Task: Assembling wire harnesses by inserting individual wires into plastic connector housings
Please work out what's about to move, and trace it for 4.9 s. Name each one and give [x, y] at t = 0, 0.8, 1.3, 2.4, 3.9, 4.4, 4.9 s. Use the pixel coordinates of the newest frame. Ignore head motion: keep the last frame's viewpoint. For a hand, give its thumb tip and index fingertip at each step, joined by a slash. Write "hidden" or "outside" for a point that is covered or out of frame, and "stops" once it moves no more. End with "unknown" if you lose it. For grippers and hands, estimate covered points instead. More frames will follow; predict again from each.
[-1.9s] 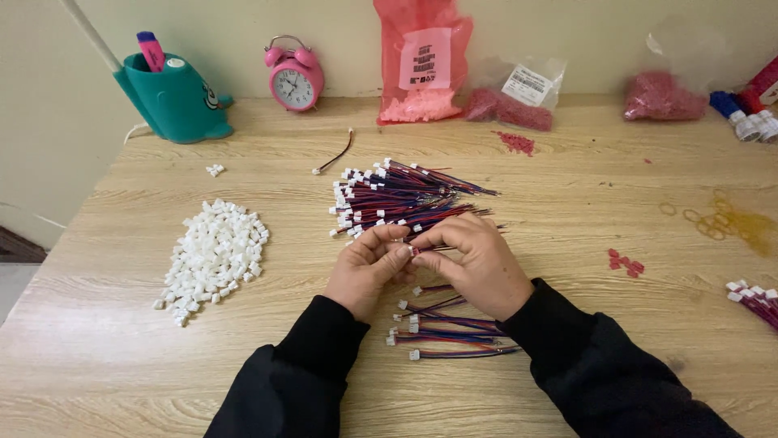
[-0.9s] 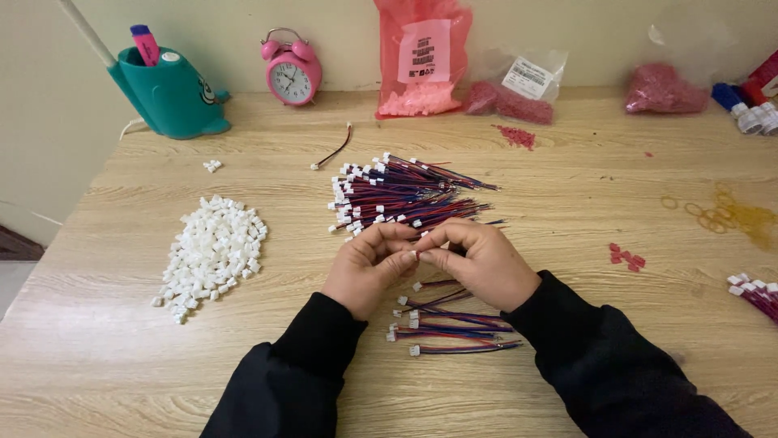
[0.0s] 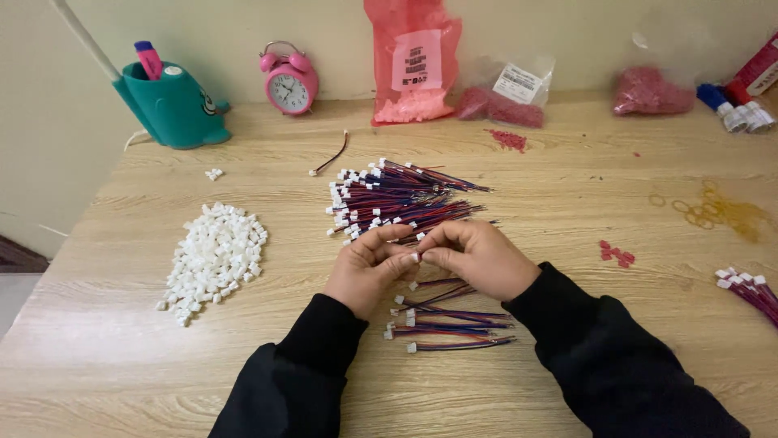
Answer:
red and blue wire harness with white connector: [416, 257] [451, 294] stops
red and blue wire harness with white connector: hidden [426, 238] [416, 244] [439, 255] [425, 249] [423, 251] [410, 253]
small red connector clip: hidden hidden hidden [589, 239] [406, 249] [405, 251] hidden
left hand: [414, 257]/[409, 229] [404, 259]/[404, 246] [399, 248]/[402, 239] [399, 253]/[405, 249] [400, 248]/[397, 227] [401, 250]/[397, 228] [406, 254]/[401, 227]
right hand: [421, 254]/[418, 252] [443, 232]/[447, 226] [423, 245]/[432, 240] [591, 237]/[600, 249] [410, 255]/[404, 246] stops

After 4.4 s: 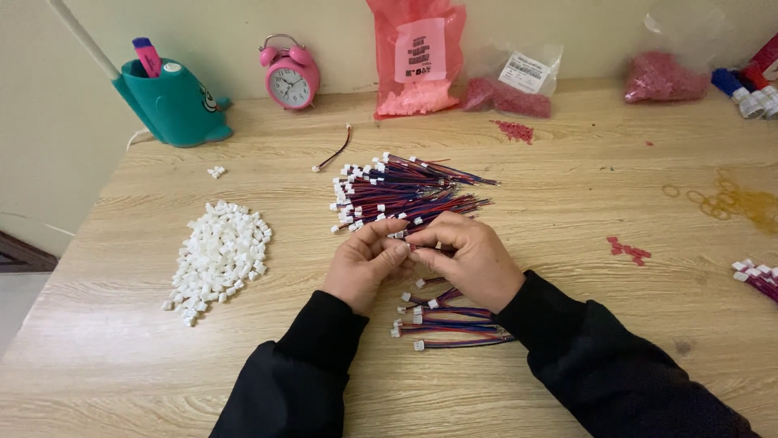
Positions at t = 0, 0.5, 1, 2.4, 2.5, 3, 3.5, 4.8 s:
red and blue wire harness with white connector: [428, 247] [415, 249] [419, 251] [456, 280] [456, 280] hidden hidden hidden
red and blue wire harness with white connector: hidden hidden hidden [421, 240] [418, 238] [431, 242] [446, 244] [414, 244]
left hand: [406, 247]/[402, 225] [411, 251]/[406, 224] [420, 253]/[417, 233] [378, 239]/[386, 225] [379, 241]/[387, 226] [399, 253]/[402, 240] [402, 249]/[407, 240] [404, 246]/[408, 235]
right hand: [413, 252]/[406, 242] [416, 251]/[406, 244] [419, 253]/[415, 247] [434, 240]/[435, 233] [432, 238]/[437, 233] [451, 237]/[456, 229] [600, 240]/[613, 244] [430, 250]/[415, 245]

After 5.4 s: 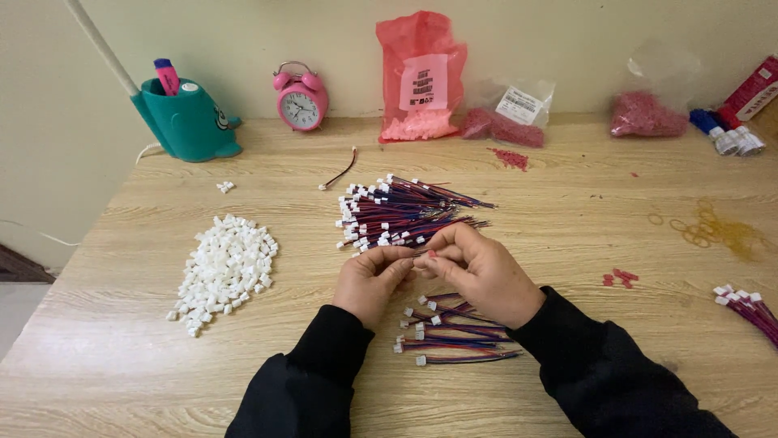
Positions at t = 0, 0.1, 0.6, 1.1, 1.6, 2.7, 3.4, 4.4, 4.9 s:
red and blue wire harness with white connector: [419, 255] [419, 256] [432, 263] [432, 263] [423, 265] [449, 267] [455, 286] stops
red and blue wire harness with white connector: hidden hidden hidden hidden hidden hidden [417, 258] [436, 251] [470, 285]
left hand: [411, 262]/[412, 253] [411, 260]/[411, 250] [413, 261]/[410, 243] [414, 258]/[414, 246] [416, 259]/[417, 267] [389, 246]/[395, 242] [388, 257]/[394, 247] [394, 257]/[393, 245] [434, 281]/[442, 276]
right hand: [428, 262]/[426, 249] [429, 263]/[427, 248] [420, 268]/[419, 259] [424, 260]/[418, 251] [421, 265]/[415, 254] [445, 259]/[439, 265] [429, 263]/[433, 253] [532, 271]/[534, 270] [597, 281]/[607, 283]

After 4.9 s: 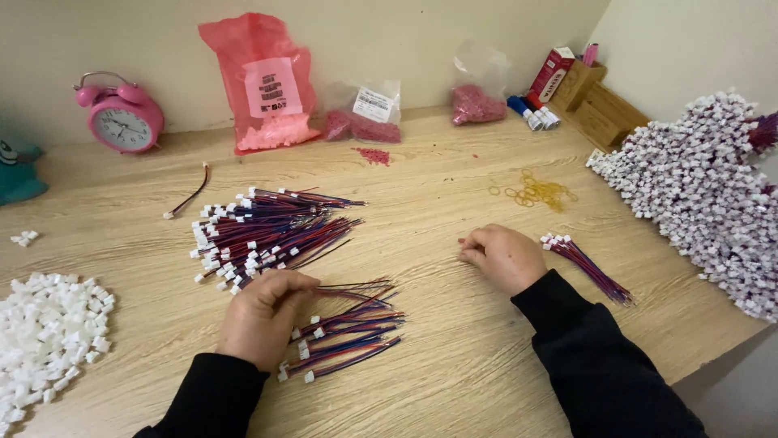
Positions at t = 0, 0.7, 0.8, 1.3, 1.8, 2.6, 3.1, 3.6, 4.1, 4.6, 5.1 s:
red and blue wire harness with white connector: [346, 287] [319, 279] [322, 278] [324, 274] [321, 265] [301, 270] [300, 272] [302, 275] [296, 277] [302, 291] [302, 289]
small red connector clip: hidden hidden hidden [462, 240] [357, 259] [278, 267] [277, 272] hidden hidden hidden hidden
left hand: [309, 293]/[316, 286] [282, 285]/[287, 273] [283, 284]/[288, 274] [281, 282]/[289, 276] [281, 276]/[285, 269] [285, 270]/[286, 262] [285, 275]/[278, 261] [286, 277]/[279, 261] [282, 277]/[273, 258] [300, 292]/[294, 272] [299, 286]/[296, 271]
right hand: [459, 255]/[467, 254] [474, 247]/[470, 247] [465, 256]/[469, 251] [468, 248]/[468, 251] [365, 265]/[363, 268] [287, 273]/[279, 267] [286, 275]/[277, 270] [280, 280]/[272, 272] [283, 276]/[273, 270] [294, 295]/[290, 290] [293, 291]/[291, 285]

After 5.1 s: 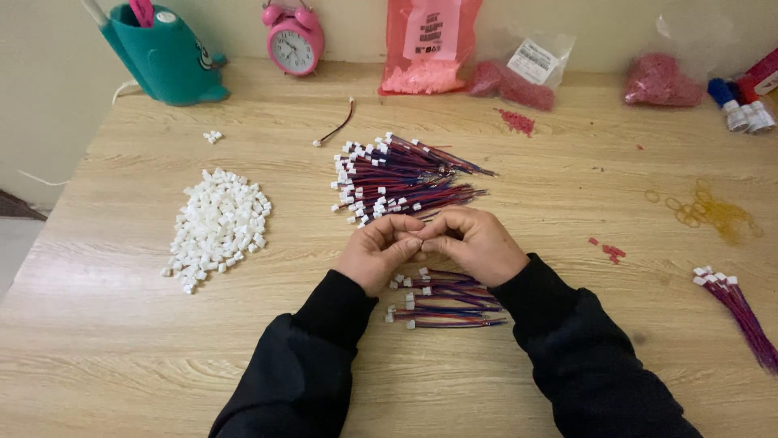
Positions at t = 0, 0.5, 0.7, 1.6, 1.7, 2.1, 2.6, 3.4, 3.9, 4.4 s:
red and blue wire harness with white connector: [423, 243] [423, 242] [425, 245] [425, 270] stops
red and blue wire harness with white connector: hidden hidden hidden [415, 224] [413, 224] [431, 248] [439, 239] [413, 229] [417, 233] [417, 237]
left hand: [421, 240]/[421, 225] [415, 239]/[414, 222] [420, 243]/[418, 229] [392, 246]/[397, 233] [391, 245]/[395, 229] [409, 241]/[411, 230] [400, 231]/[406, 224] [398, 232]/[398, 222] stops
right hand: [419, 246]/[419, 240] [419, 239]/[416, 236] [423, 250]/[419, 247] [418, 227]/[424, 221] [419, 226]/[425, 221] [451, 236]/[454, 233] [589, 241]/[595, 239] [423, 225]/[417, 222] [412, 235]/[410, 229] [411, 238]/[406, 232]

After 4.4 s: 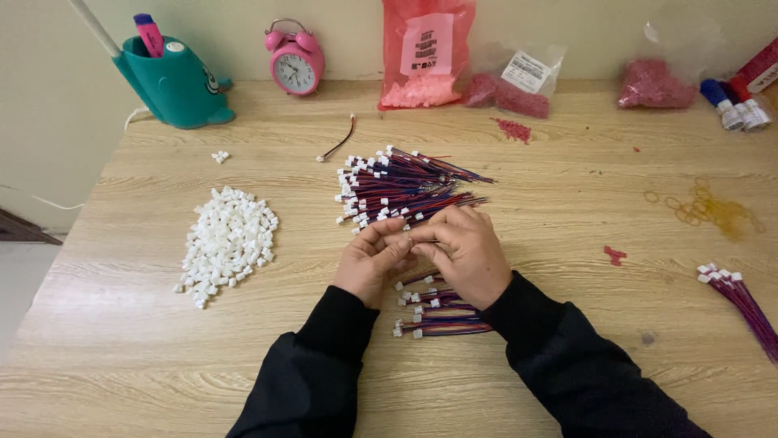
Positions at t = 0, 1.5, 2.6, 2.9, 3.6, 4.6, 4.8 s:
red and blue wire harness with white connector: [421, 242] [421, 255] [436, 274] stops
red and blue wire harness with white connector: hidden hidden [425, 213] [428, 222] [430, 233] [444, 239] [444, 243]
left hand: [407, 240]/[402, 224] [419, 254]/[413, 224] [405, 249]/[408, 240] [399, 241]/[397, 222] [405, 238]/[403, 227] [407, 247]/[412, 236] [406, 244]/[408, 234]
right hand: [414, 243]/[409, 237] [423, 254]/[420, 253] [427, 212]/[432, 205] [432, 207]/[436, 204] [446, 231]/[448, 223] [612, 243]/[608, 247] [587, 228]/[581, 226]

